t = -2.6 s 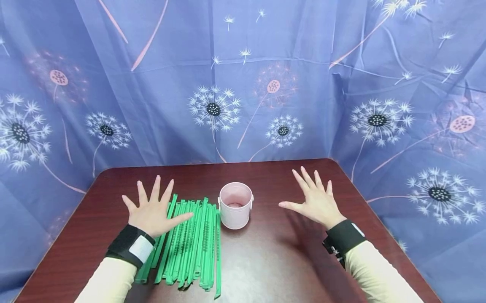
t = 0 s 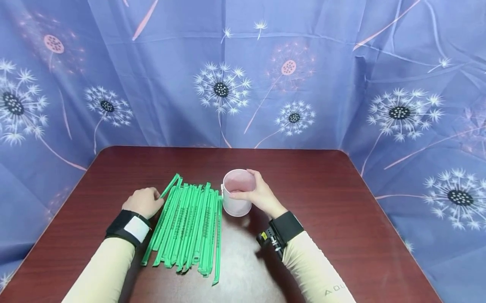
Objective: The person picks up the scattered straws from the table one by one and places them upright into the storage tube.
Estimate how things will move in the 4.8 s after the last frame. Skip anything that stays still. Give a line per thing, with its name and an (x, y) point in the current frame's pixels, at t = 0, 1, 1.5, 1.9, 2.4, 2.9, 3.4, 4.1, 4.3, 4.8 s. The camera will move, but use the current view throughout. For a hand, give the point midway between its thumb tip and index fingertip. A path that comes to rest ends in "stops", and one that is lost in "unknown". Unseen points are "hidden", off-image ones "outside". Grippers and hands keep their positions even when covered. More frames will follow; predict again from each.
green wrapped straw: (164, 194) (213, 150) (224, 168) (225, 172) (225, 175) (224, 172) stops
left hand: (163, 200) (215, 146) (224, 161) (227, 171) (228, 177) (227, 178) (221, 178) (177, 196) (170, 203) (169, 204)

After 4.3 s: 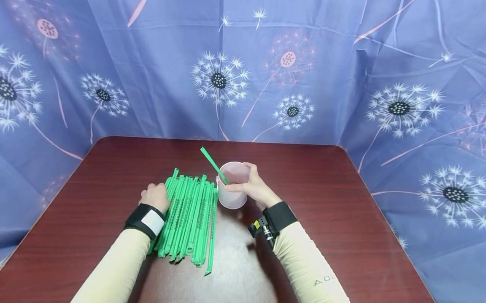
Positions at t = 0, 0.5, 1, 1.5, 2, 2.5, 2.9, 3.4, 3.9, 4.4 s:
green wrapped straw: hidden (162, 207) (164, 203) (183, 172) (220, 161) (230, 168) (227, 171) (230, 166) (245, 155) (249, 162)
left hand: (166, 195) (165, 196) (168, 197) (183, 175) (215, 174) (225, 182) (222, 189) (210, 199) (171, 203) (164, 209)
right hand: (237, 174) (238, 173) (238, 172) (239, 168) (231, 156) (237, 153) (235, 152) (247, 143) (265, 139) (266, 143)

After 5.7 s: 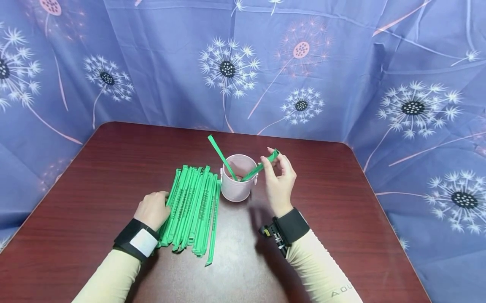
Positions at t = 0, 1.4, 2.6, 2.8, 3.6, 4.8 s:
green wrapped straw: (169, 205) (179, 185) (222, 180) (222, 181) (242, 165) (260, 164)
left hand: (168, 200) (179, 183) (220, 189) (219, 190) (189, 196) (176, 202)
right hand: (267, 152) (281, 157) (231, 169) (231, 170) (259, 152) (276, 153)

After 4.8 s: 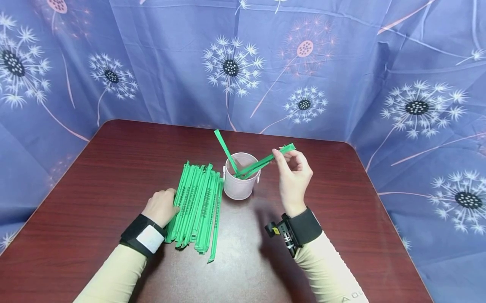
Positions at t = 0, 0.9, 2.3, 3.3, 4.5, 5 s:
green wrapped straw: hidden (178, 197) (197, 163) (244, 167) (274, 154) (273, 160)
left hand: (179, 200) (177, 198) (192, 175) (223, 191) (194, 196) (181, 199)
right hand: (279, 152) (276, 160) (261, 165) (259, 159) (293, 148) (290, 154)

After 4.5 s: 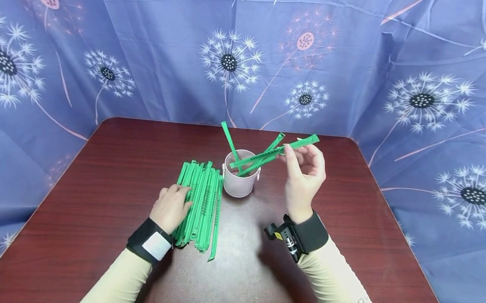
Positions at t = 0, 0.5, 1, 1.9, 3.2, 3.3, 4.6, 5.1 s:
green wrapped straw: (273, 152) (272, 158) (268, 161) (264, 165) stops
green wrapped straw: hidden hidden (180, 201) (185, 194) (215, 175) (218, 175) (260, 155) (268, 156)
left hand: (193, 195) (180, 197) (180, 198) (184, 201) (210, 190) (211, 191) (192, 196) (186, 199)
right hand: (293, 146) (290, 151) (284, 155) (276, 160) (250, 163) (247, 164) (286, 149) (293, 152)

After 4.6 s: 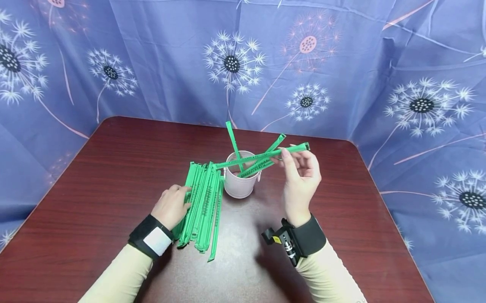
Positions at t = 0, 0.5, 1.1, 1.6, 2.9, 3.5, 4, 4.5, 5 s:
green wrapped straw: hidden (183, 202) (186, 194) (195, 187) (226, 183) (231, 182) (245, 173) (274, 157) (267, 165)
left hand: (193, 196) (187, 199) (187, 195) (192, 195) (219, 195) (220, 196) (210, 196) (192, 199) (190, 200)
right hand: (289, 151) (296, 154) (286, 160) (276, 164) (250, 170) (252, 169) (274, 158) (299, 152) (287, 156)

